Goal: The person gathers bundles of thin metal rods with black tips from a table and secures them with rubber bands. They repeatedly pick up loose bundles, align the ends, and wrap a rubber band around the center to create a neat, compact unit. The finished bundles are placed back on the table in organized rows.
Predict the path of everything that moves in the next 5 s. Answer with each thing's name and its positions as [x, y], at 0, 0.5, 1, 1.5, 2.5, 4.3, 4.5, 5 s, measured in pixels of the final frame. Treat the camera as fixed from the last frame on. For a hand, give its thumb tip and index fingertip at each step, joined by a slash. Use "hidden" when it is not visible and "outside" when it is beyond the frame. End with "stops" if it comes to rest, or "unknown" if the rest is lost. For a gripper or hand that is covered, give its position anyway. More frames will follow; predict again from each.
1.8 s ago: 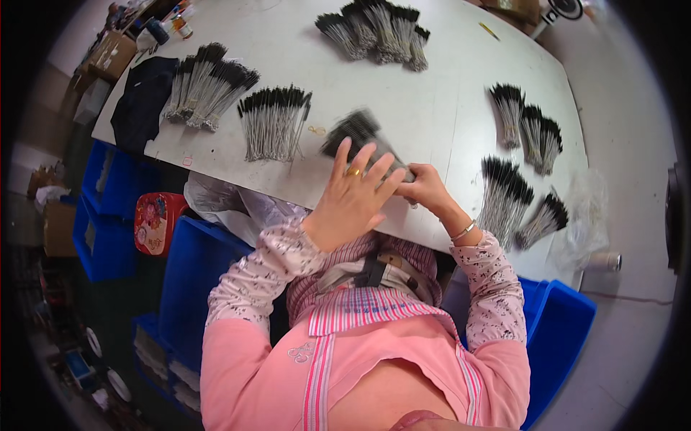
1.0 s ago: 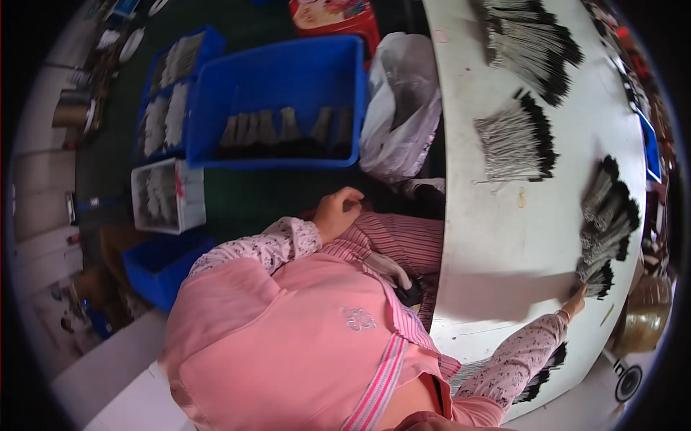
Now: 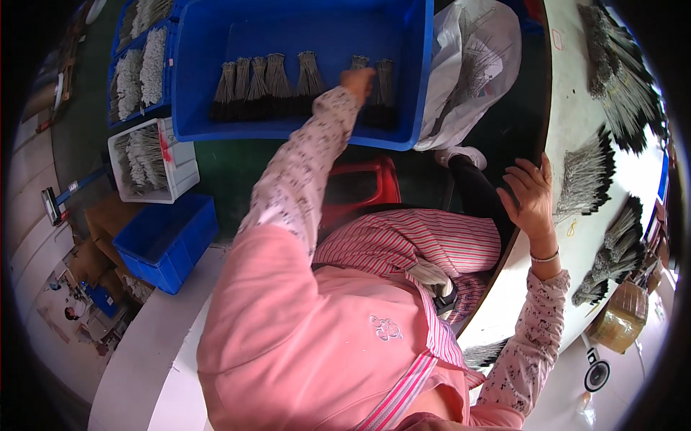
large bundle of black-tipped wire brushes: [382, 95] [382, 88] [382, 68] [516, 242] [497, 318] [531, 297] [519, 307] [514, 304]
yellow rubber band: hidden hidden [370, 29] [554, 201] [529, 303] [566, 269] [549, 286] [541, 294]
left hand: [373, 72]/[372, 73] [389, 94]/[370, 88] [389, 55]/[390, 52] [533, 238]/[537, 214] [493, 320]/[519, 295] [541, 287]/[550, 271] [525, 302]/[540, 288] [517, 299]/[537, 283]
right hand: [506, 186]/[509, 175] [510, 182]/[510, 177] [508, 183]/[509, 179] [554, 241]/[567, 239] [520, 313]/[531, 319] [535, 332]/[539, 335] [540, 320]/[548, 327] [526, 310]/[538, 314]

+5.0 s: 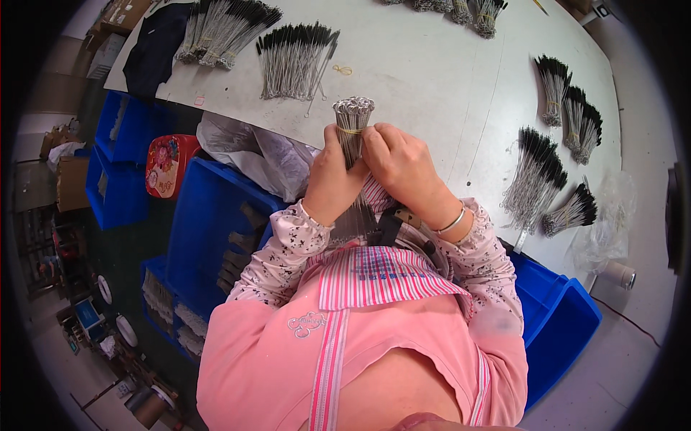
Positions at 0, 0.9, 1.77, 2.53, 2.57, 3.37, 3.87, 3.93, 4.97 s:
large bundle of black-tipped wire brushes: [353, 167] [371, 184] [395, 193] [372, 175] [372, 175] [357, 190] [359, 177] [359, 178] [305, 186]
yellow rubber band: [351, 129] [382, 142] [408, 182] [399, 121] [398, 119] [410, 130] [376, 119] [386, 110] [399, 68]
left hand: [365, 156]/[345, 133] [394, 166]/[390, 141] [385, 210]/[405, 179] [377, 159]/[408, 144] [378, 158]/[408, 142] [372, 186]/[396, 170] [372, 162]/[387, 147] [378, 168]/[386, 154] [320, 189]/[323, 158]
right hand: [374, 146]/[368, 133] [386, 171]/[402, 168] [443, 130]/[441, 131] [440, 126]/[436, 130] [446, 127]/[439, 133] [438, 99]/[436, 98] [409, 111]/[408, 109] [417, 102]/[414, 101] [400, 56]/[397, 51]

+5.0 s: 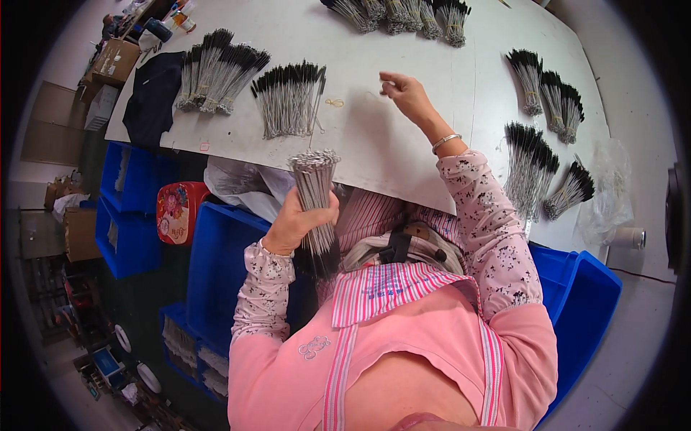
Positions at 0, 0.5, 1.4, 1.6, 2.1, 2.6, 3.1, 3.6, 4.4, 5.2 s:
large bundle of black-tipped wire brushes: [317, 213] [373, 196] [418, 155] [403, 157] [357, 158] [361, 150] [394, 147] [383, 144] [376, 141] [371, 141]
yellow rubber band: [383, 93] [389, 96] [389, 96] [389, 96] [386, 97] [370, 89] stops
loose bunch of black-tipped wire brushes: hidden hidden hidden hidden hidden hidden [435, 142] [423, 139] [417, 139] [417, 142]
left hand: [332, 213]/[330, 186] [391, 216]/[402, 221] [421, 201]/[416, 176] [415, 205]/[412, 192] [380, 202]/[374, 189] [384, 201]/[382, 179] [412, 190]/[413, 173] [406, 183]/[404, 168] [402, 180]/[394, 159] [397, 179]/[391, 160]
right hand: [382, 82]/[379, 78] [392, 152]/[363, 183] [417, 145]/[405, 137] [405, 142]/[388, 136] [374, 122]/[381, 99] [394, 136]/[382, 136] [429, 149]/[419, 152] [426, 146]/[416, 145] [409, 140]/[405, 146] [406, 142]/[402, 144]

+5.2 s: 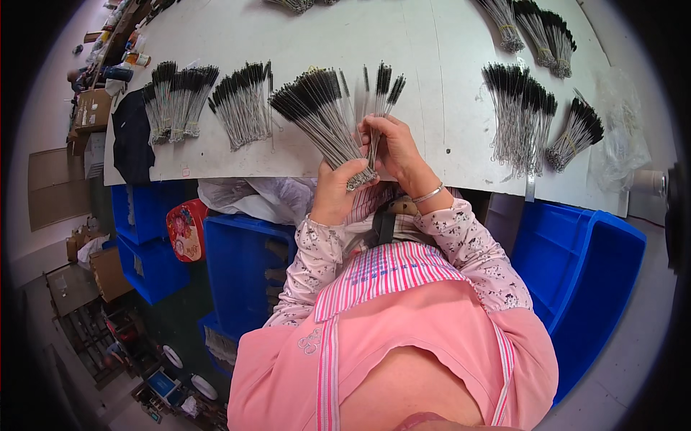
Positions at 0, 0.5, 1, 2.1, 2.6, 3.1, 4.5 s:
left hand: [363, 161]/[357, 139] [359, 165]/[358, 142] [361, 162]/[356, 141] [359, 159]/[346, 137] [354, 159]/[339, 132] [353, 162]/[340, 131] [356, 169]/[356, 141]
right hand: [366, 117]/[364, 120] [360, 120]/[361, 121] [361, 120]/[363, 121] [365, 117]/[364, 117] [361, 117]/[361, 117] [357, 116]/[356, 117] [355, 121]/[347, 116]

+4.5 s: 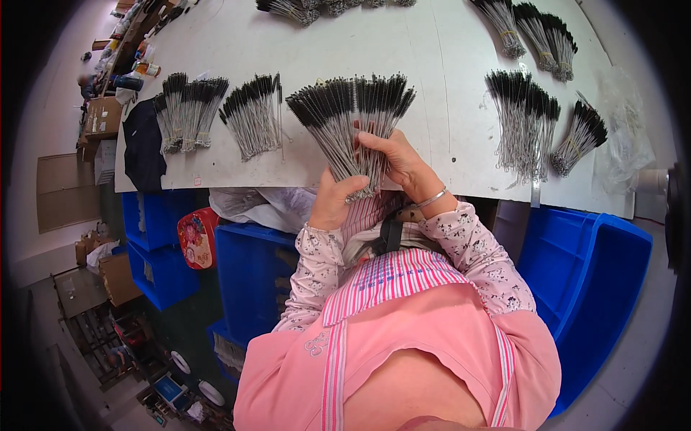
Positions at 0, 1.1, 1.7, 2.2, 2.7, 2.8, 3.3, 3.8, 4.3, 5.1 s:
large bundle of black-tipped wire brushes: [335, 136] [327, 137] [324, 139] [325, 138] [297, 152] [274, 154] [318, 144] [299, 142] [316, 138] [305, 137]
loose bunch of black-tipped wire brushes: [377, 127] [383, 130] [382, 129] [385, 128] [404, 129] [423, 123] [396, 76] [390, 78] stops
left hand: [364, 180]/[363, 152] [362, 180]/[352, 144] [361, 183]/[356, 148] [363, 173]/[360, 148] [326, 151]/[329, 147] [317, 147]/[316, 144] [354, 163]/[349, 157] [339, 155]/[325, 134] [361, 168]/[347, 148] [342, 171]/[337, 155]
right hand: [362, 132]/[354, 128] [369, 126]/[358, 129] [368, 127]/[362, 131] [372, 128]/[366, 131] [399, 110]/[396, 116] [411, 104]/[411, 109] [381, 84]/[404, 62] [393, 119]/[370, 119] [375, 111]/[378, 100] [364, 86]/[366, 90]

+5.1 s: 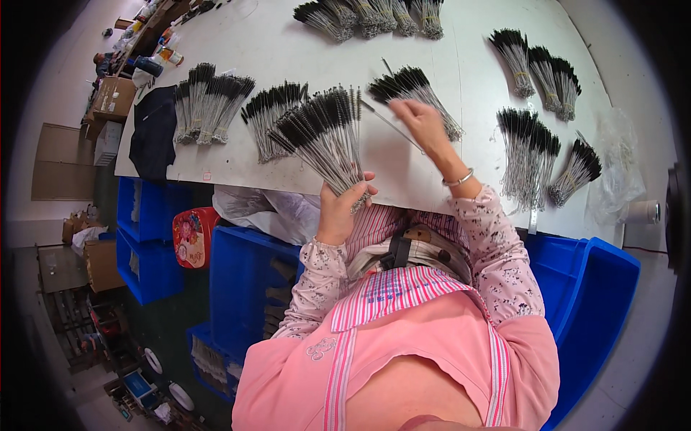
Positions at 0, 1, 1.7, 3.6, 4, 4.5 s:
right hand: [393, 108]/[393, 112] [356, 138]/[355, 142] [348, 151]/[352, 147] [359, 149]/[356, 144] [360, 151]/[355, 145] [364, 147]/[356, 138]

